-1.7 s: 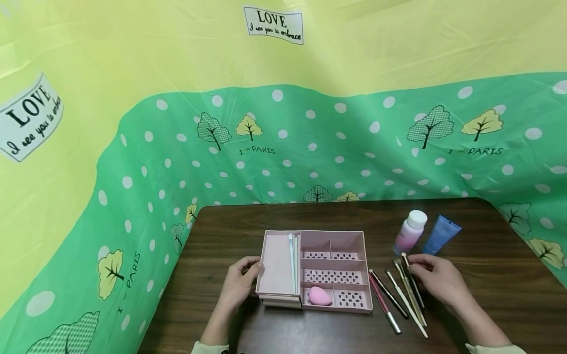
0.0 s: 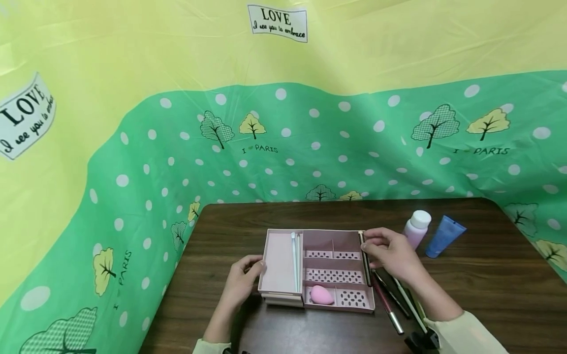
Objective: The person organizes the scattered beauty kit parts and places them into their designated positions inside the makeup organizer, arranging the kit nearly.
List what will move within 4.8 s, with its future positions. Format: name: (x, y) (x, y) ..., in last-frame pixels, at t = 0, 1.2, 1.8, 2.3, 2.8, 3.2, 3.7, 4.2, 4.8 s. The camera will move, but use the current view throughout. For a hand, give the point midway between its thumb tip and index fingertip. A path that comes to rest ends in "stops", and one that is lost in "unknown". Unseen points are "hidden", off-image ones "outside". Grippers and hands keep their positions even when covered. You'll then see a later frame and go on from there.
black makeup brush: (365, 260) (326, 253) (307, 255) (296, 255) (293, 258) (285, 262) stops
right hand: (373, 241) (335, 236) (316, 240) (306, 240) (301, 242) (302, 243) (308, 244) (322, 245) (340, 248)

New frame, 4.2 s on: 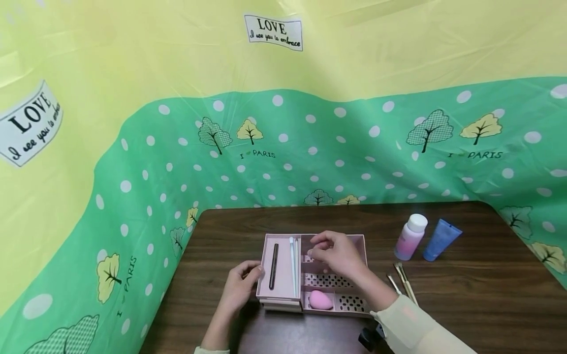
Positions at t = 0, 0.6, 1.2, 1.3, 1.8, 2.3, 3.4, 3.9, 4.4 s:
right hand: (319, 249) (337, 252) (364, 255) (369, 255) (391, 261) (409, 272) (420, 278) stops

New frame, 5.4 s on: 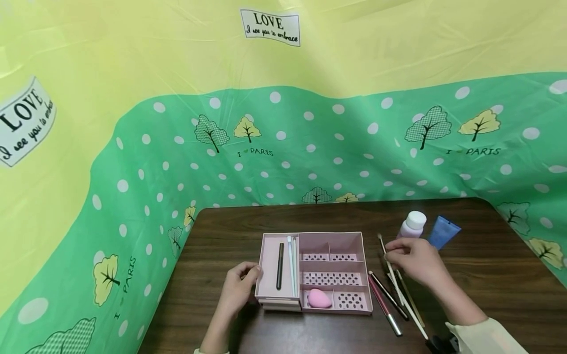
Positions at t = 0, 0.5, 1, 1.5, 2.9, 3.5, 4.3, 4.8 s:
slim beige makeup brush: (391, 268) (370, 259) (346, 253) (323, 252) (291, 265) (288, 265) stops
right hand: (397, 254) (377, 244) (353, 238) (330, 236) (299, 245) (296, 250) (294, 253) (304, 249)

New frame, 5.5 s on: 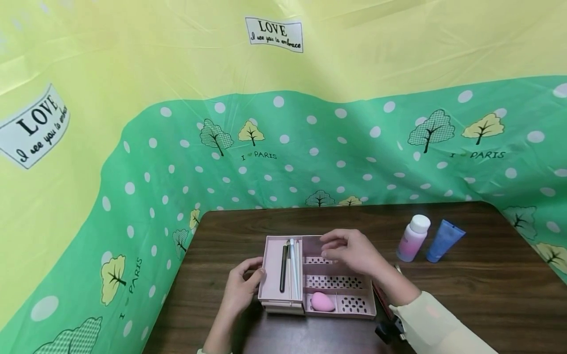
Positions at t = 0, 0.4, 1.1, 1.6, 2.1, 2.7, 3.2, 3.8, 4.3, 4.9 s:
gold makeup brush: hidden hidden (413, 298) (413, 298) (413, 298) (412, 297) (413, 297) (411, 291) (404, 280) (382, 265)
right hand: (330, 248) (348, 246) (376, 248) (395, 257) (411, 273) (414, 278) (413, 276) (415, 272) (409, 260) (388, 248)

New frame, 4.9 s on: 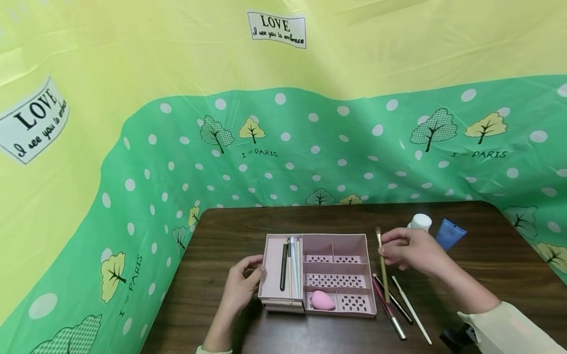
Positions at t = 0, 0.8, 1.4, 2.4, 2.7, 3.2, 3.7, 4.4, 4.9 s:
gold makeup brush: (383, 265) (341, 254) (308, 251) (278, 263) (275, 266) stops
right hand: (389, 247) (349, 236) (318, 235) (291, 246) (291, 248) (299, 245) (306, 242) (322, 246) (337, 247)

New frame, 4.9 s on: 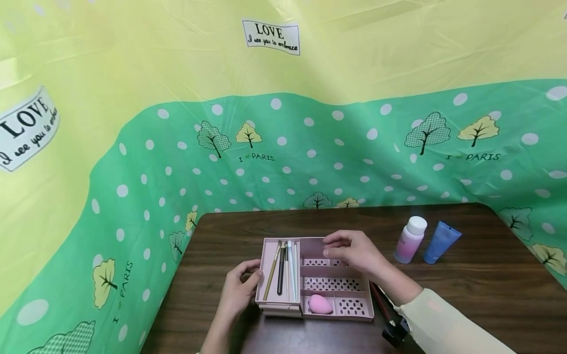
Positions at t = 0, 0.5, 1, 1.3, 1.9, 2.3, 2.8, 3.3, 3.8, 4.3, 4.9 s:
white makeup brush: hidden hidden (408, 311) (408, 311) (408, 311) (408, 311) (408, 311) (409, 312) (409, 308) (405, 296) (390, 284)
right hand: (333, 249) (348, 249) (364, 247) (370, 250) (387, 267) (398, 276) (405, 286) (404, 291) (405, 287) (401, 274) (387, 262)

